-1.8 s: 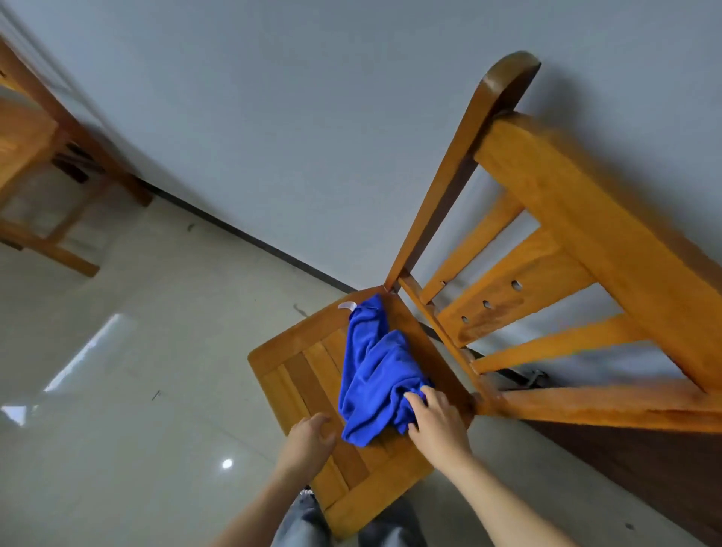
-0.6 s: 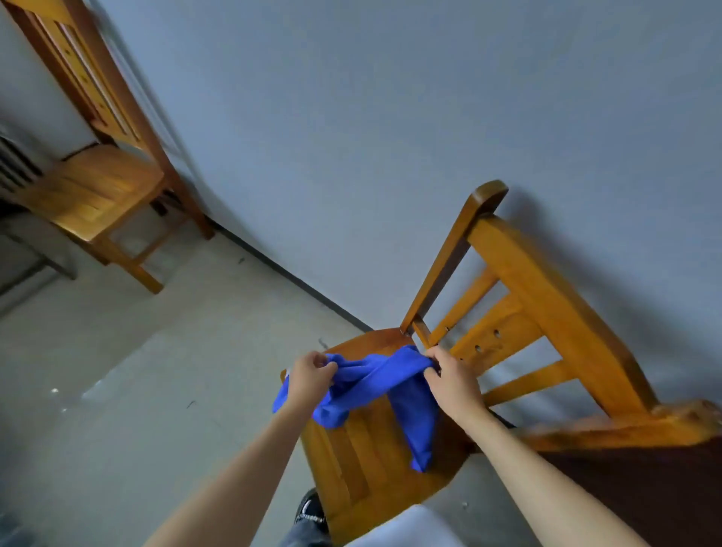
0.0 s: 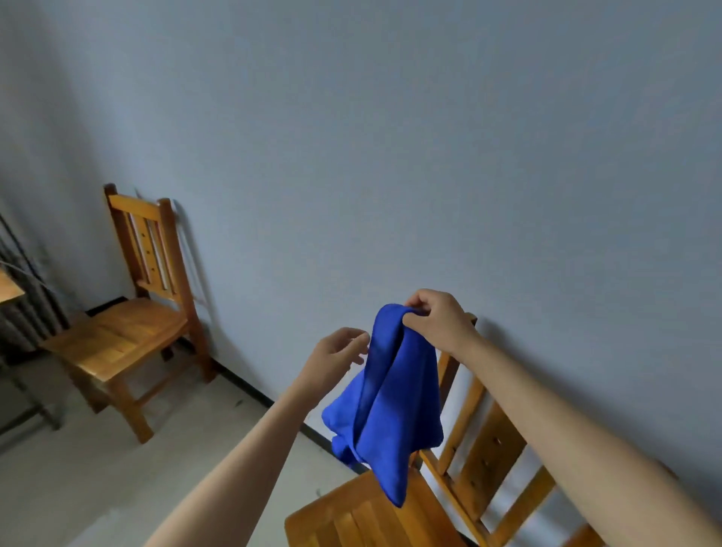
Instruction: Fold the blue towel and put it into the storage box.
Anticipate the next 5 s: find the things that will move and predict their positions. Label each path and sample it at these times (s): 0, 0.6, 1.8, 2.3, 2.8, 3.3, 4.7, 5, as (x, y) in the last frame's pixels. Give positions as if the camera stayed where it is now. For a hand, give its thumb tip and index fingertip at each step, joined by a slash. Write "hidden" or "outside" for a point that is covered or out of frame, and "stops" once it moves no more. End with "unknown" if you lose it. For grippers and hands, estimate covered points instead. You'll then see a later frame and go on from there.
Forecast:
blue towel: (389, 406) (367, 433) (367, 380) (304, 507) (334, 459) (343, 437) (296, 383) (294, 347)
left hand: (366, 335)/(371, 338) (372, 318)/(379, 317) (314, 422)/(320, 423) (324, 403)/(332, 401) (312, 455)/(313, 432) (353, 439)/(354, 438) (202, 343)/(203, 339) (200, 277)/(209, 276)
right hand: (405, 315)/(400, 313) (403, 344)/(396, 336) (419, 265)/(414, 269) (331, 426)/(321, 406) (334, 362)/(325, 365) (355, 333)/(349, 337) (376, 252)/(376, 253) (412, 234)/(415, 230)

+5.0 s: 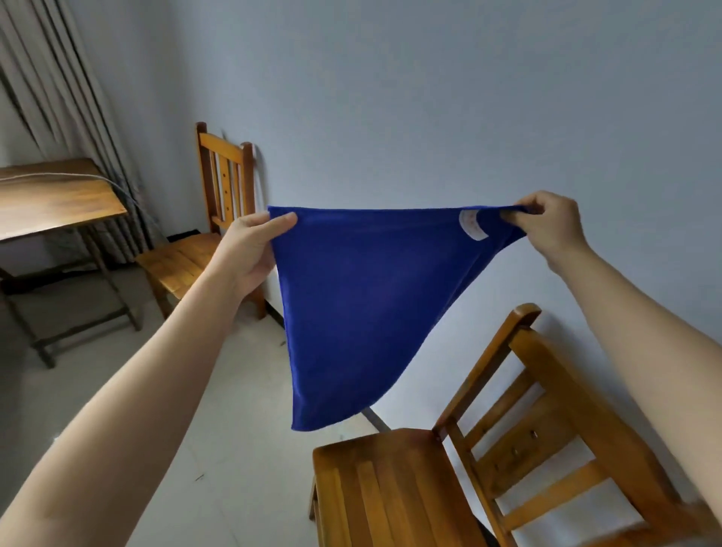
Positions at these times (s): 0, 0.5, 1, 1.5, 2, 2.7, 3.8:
blue towel: (367, 299) outside outside outside outside (385, 528) (379, 502)
left hand: (297, 217)/(307, 217) outside outside outside outside (305, 502)/(309, 501) (302, 470)/(305, 463)
right hand: (502, 210)/(506, 207) (589, 499)/(590, 493) outside outside outside (445, 461)/(447, 459) (406, 436)/(406, 435)

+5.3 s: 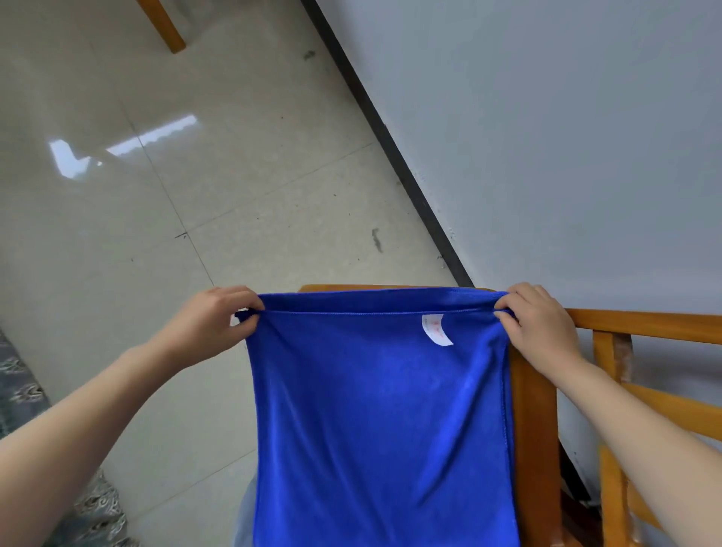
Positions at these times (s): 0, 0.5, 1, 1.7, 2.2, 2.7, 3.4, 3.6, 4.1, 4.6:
blue towel: (384, 417) (398, 302) (400, 397) (385, 450) (388, 469) (377, 437) (381, 410) (380, 407) (462, 447) (416, 427)
left hand: (253, 314)/(259, 318) (66, 225)/(57, 216) (200, 473)/(204, 494) outside (233, 508)/(237, 510) (244, 382)/(249, 372) (304, 495)/(303, 440) outside/(318, 507) (352, 494)/(350, 442) (341, 455)/(339, 430)
right hand: (502, 320)/(503, 317) outside (618, 496)/(623, 508) outside (534, 506)/(531, 507) (522, 387)/(514, 374) (477, 449)/(510, 438) (481, 454)/(487, 462) (584, 476)/(594, 487) (410, 474)/(422, 457)

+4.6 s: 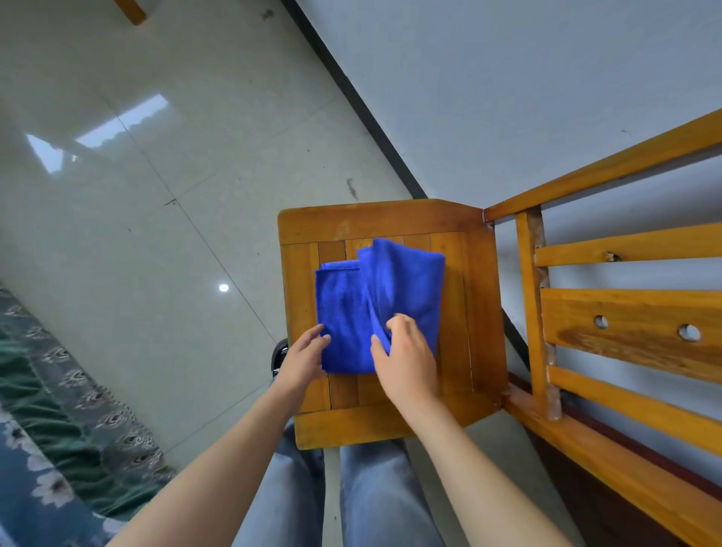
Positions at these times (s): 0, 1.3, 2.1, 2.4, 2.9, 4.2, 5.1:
blue towel: (381, 305) (373, 314) (378, 306) (403, 304) hidden hidden hidden
left hand: (326, 334)/(325, 322) (353, 324)/(339, 278) (339, 366)/(354, 338) (332, 347)/(351, 317) unknown
right hand: (376, 329)/(385, 320) (394, 313)/(392, 280) (420, 352)/(407, 338) (461, 350)/(439, 314) unknown

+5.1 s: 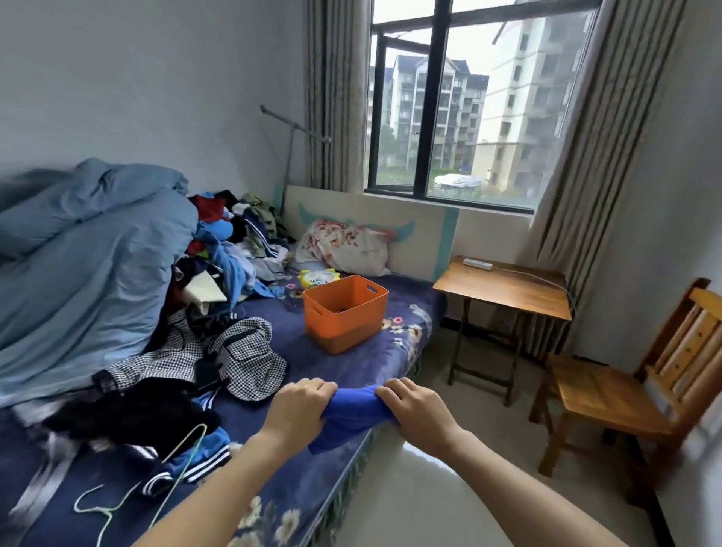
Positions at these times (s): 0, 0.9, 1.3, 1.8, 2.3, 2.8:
blue towel: (353, 413) (412, 344) (384, 316) (379, 284) (370, 271) (353, 275)
left hand: (310, 437)/(325, 412) (393, 352)/(398, 346) (371, 325)/(371, 313) (368, 287)/(368, 282) (362, 276)/(359, 272) (352, 290)/(347, 283)
right hand: (388, 409)/(377, 392) (434, 340)/(425, 331) (405, 319)/(394, 307) (399, 295)/(387, 281) (382, 270)/(374, 267) (372, 279)/(364, 276)

